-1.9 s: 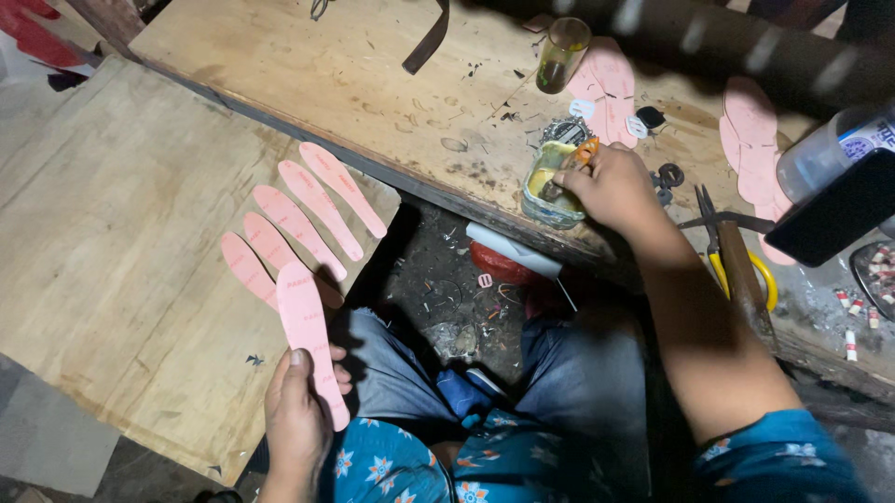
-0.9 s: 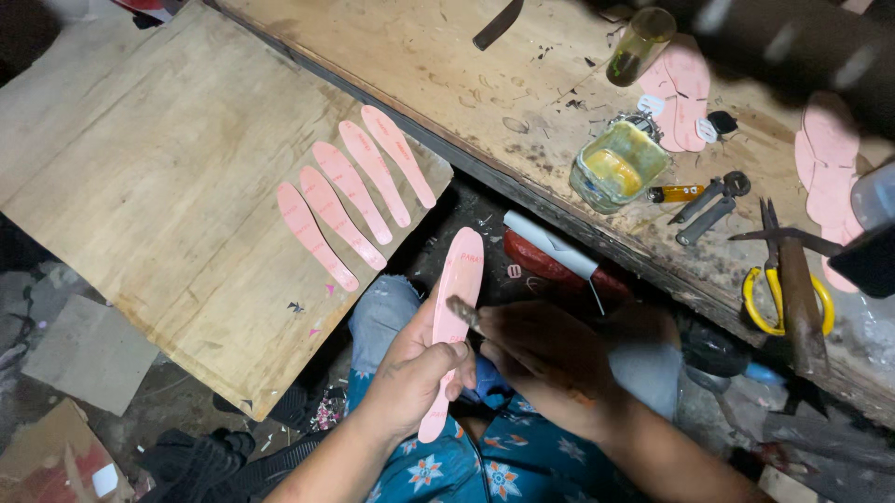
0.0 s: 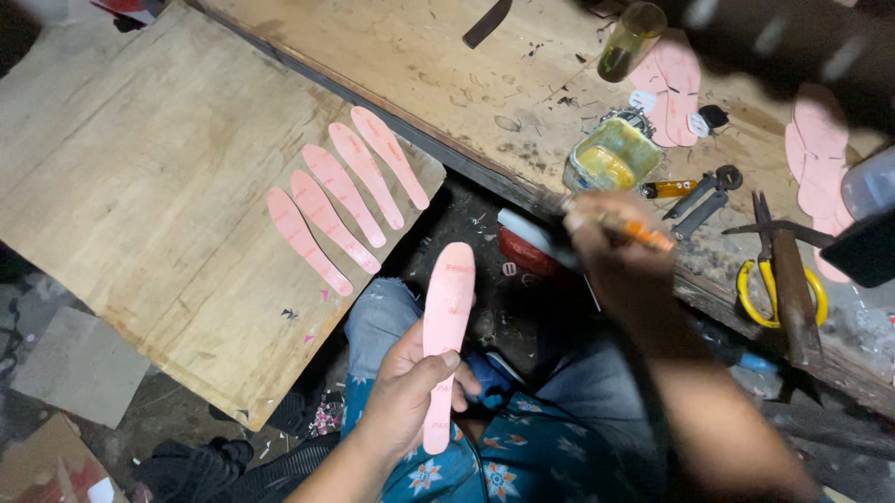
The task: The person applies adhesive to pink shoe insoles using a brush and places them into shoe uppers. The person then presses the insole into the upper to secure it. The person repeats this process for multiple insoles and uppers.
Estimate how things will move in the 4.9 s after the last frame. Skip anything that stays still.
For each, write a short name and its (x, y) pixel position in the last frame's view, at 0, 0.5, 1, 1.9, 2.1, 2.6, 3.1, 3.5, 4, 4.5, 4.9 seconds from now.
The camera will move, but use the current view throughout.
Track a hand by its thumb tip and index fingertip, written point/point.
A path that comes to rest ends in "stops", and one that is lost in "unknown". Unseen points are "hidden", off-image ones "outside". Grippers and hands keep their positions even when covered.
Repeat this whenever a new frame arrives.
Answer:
orange-handled glue brush: (615, 224) (621, 151) (686, 144) (515, 303) (505, 323) (491, 380) (511, 332) (567, 260) (501, 327) (513, 353) (488, 340)
pink insole: (445, 333) (441, 333) (445, 300) (454, 280) (453, 275) (380, 256) (438, 281) (426, 278) (373, 240) (339, 233) (382, 242)
pink insole: hidden hidden hidden hidden (439, 252) (358, 221) (416, 249) (403, 248) (387, 229) (355, 220) (388, 232)
left hand: (453, 355)/(466, 309) (420, 411)/(438, 354) (437, 367)/(435, 289) (455, 351)/(463, 265) (444, 338)/(446, 258) (397, 277)/(370, 228) (435, 309)/(423, 252) (426, 302)/(408, 250) (404, 268)/(373, 219) (374, 262)/(334, 207) (405, 277)/(379, 224)
right hand: (579, 222)/(580, 214) (606, 168)/(612, 155) (661, 150)/(666, 139) (507, 318)/(499, 297) (502, 347)/(487, 335) (483, 395)/(469, 373) (491, 342)/(489, 328) (527, 279)/(529, 266) (483, 336)/(479, 322) (493, 360)/(490, 338) (476, 352)/(472, 337)

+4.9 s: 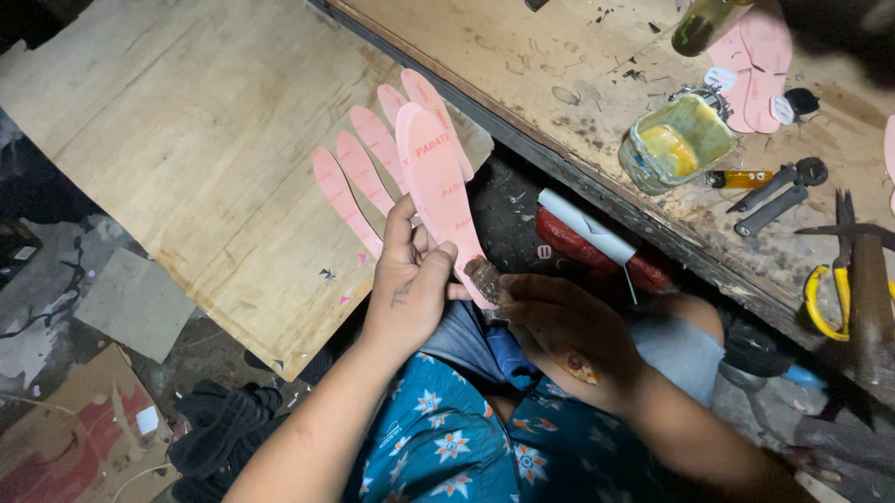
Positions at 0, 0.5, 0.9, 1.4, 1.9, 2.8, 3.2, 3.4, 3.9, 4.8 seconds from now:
orange-handled glue brush: (529, 320) (539, 304) (553, 301) (583, 219) (601, 261) (707, 123) (708, 133) (763, 120) (582, 271) (575, 298)
pink insole: (445, 203) (393, 189) (466, 234) (494, 283) (277, 239) (339, 225) stops
pink insole: (434, 200) (398, 190) (462, 233) (485, 277) (287, 234) (286, 222) (256, 227) (338, 242) (484, 299) (476, 304)
left hand: (447, 248)/(425, 191) (416, 228)/(379, 171) (457, 271)/(445, 210) (473, 315)/(479, 252) (324, 247)/(300, 231) (308, 248)/(291, 245) (292, 248)/(288, 234) (356, 264)/(356, 230) (483, 330)/(495, 246) (480, 332)/(501, 255)
right hand: (515, 331)/(513, 315) (537, 325)/(539, 313) (547, 313)/(550, 297) (564, 231)/(571, 214) (589, 269)/(585, 267) (691, 130)/(706, 120) (697, 138)/(713, 130) (755, 123)/(760, 108) (568, 300)/(572, 280) (565, 284)/(562, 273)

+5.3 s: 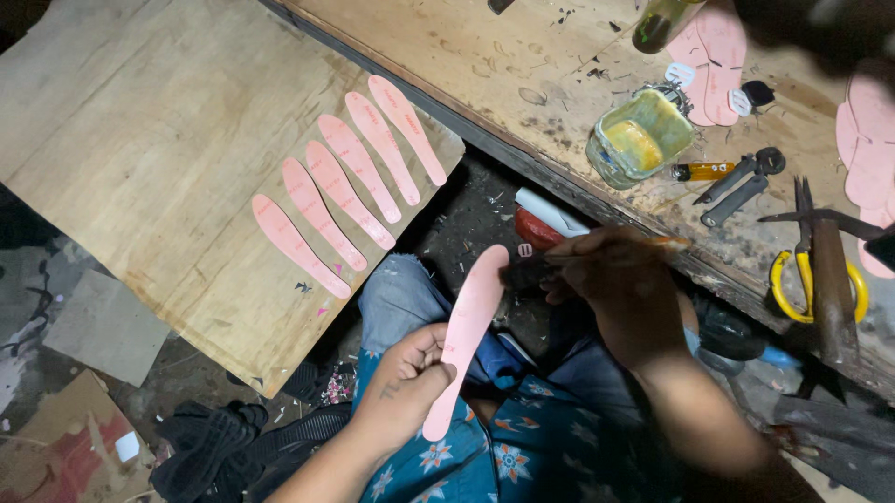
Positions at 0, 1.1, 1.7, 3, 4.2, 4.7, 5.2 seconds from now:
orange-handled glue brush: (594, 257) (507, 337) (521, 337) (661, 126) (541, 347) (533, 327) (541, 313)
pink insole: (466, 333) (465, 280) (437, 268) (433, 280) (377, 217) (358, 213) (402, 231)
left hand: (454, 368)/(470, 326) (457, 333)/(456, 276) (433, 292)/(433, 271) (434, 320)/(436, 315) (394, 254)/(390, 241) (395, 260)/(385, 245) (417, 273)/(412, 254)
right hand: (576, 268)/(572, 253) (492, 350)/(483, 331) (511, 350)/(500, 331) (649, 137)/(658, 127) (516, 358)/(513, 340) (522, 335)/(525, 320) (509, 325)/(506, 309)

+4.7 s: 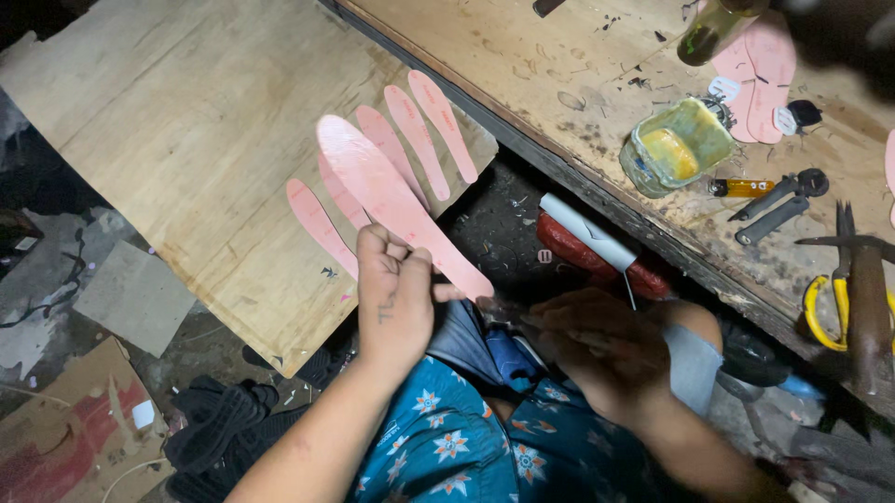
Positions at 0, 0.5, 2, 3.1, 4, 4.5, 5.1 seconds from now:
orange-handled glue brush: (559, 331) (569, 318) (749, 186) (763, 189) stops
pink insole: (393, 204) (433, 226) (293, 243) stops
left hand: (425, 253)/(417, 238) (445, 268)/(441, 249) (283, 288)/(252, 278) (469, 284)/(469, 281) (466, 281)/(471, 278) stops
right hand: (547, 338)/(552, 323) (534, 327)/(533, 311) (792, 209)/(776, 199) (658, 441)/(643, 420) unknown

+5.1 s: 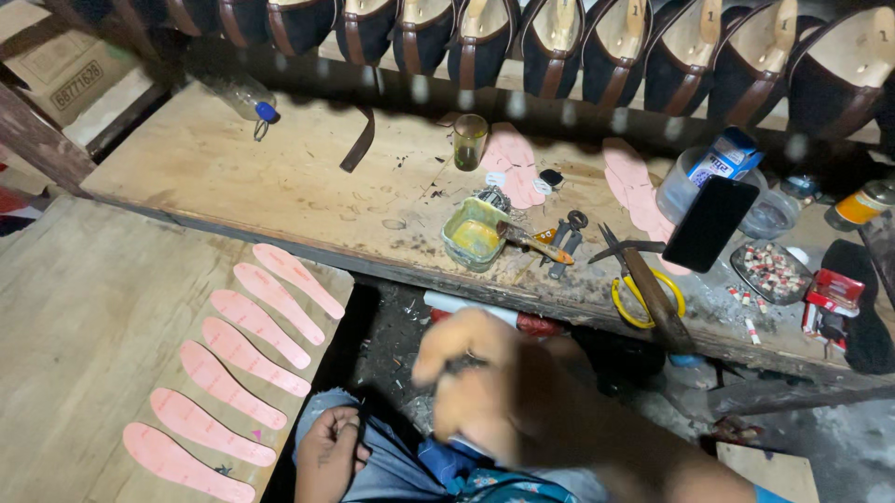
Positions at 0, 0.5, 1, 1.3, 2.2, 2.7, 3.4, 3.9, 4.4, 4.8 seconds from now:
black shoe on wooden last: hidden hidden hidden hidden outside outside (312, 169) (335, 375) (442, 431) (443, 439)
left hand: (359, 410)/(365, 403) (352, 434)/(336, 404) (377, 421)/(363, 401) (374, 393)/(359, 389) (378, 373)/(361, 371) (367, 369)/(348, 370) (389, 370)/(403, 326) (326, 367)/(399, 348) (459, 443)/(449, 388) (320, 413)/(298, 394)
right hand: (456, 441)/(433, 427) (565, 404)/(581, 397) (548, 428)/(556, 365) (519, 232)/(521, 171) outside unknown

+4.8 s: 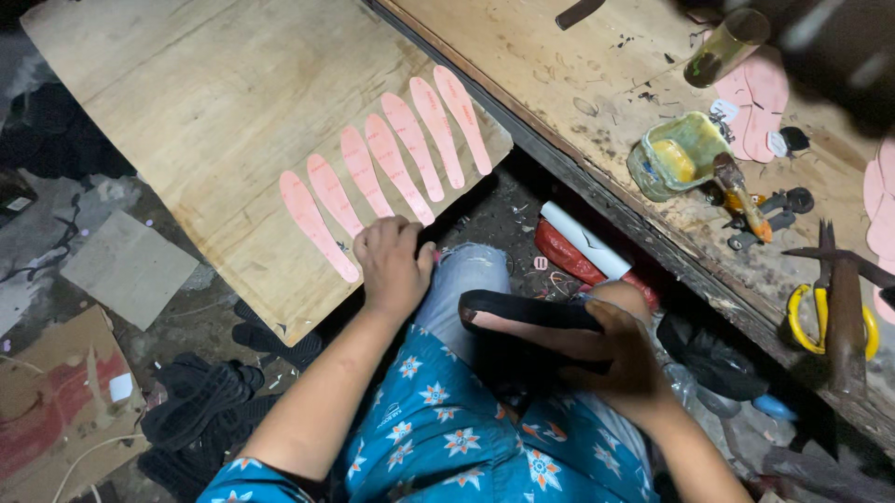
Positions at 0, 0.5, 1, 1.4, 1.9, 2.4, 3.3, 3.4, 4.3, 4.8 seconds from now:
pink insole: (393, 166) (385, 161) (453, 205) (556, 295) (550, 300) (639, 246) (799, 224) (830, 271) stops
black shoe on wooden last: (538, 328) (532, 330) (535, 327) (545, 332) (545, 332) (550, 317) (499, 245) (480, 243) (483, 220) (470, 256)
dark brown strip: (579, 13) (579, 13) (579, 13) (579, 13) (579, 13) (579, 13) (579, 13) (579, 13) outside (677, 240)
left hand: (438, 249)/(427, 222) (427, 233)/(434, 212) (468, 235)/(459, 205) (501, 304)/(510, 279) (465, 299)/(472, 271) (491, 324)/(483, 269) (472, 255)/(506, 261) (459, 248)/(501, 255) (459, 231)/(504, 234) (455, 253)/(491, 259)
right hand: (570, 376)/(593, 306) (564, 372)/(587, 313) (576, 347)/(595, 297) (636, 311)/(640, 295) (646, 327)/(641, 326) (716, 303)/(717, 296) (798, 246)/(808, 260) (698, 160)/(719, 153) outside (706, 241)/(741, 214)

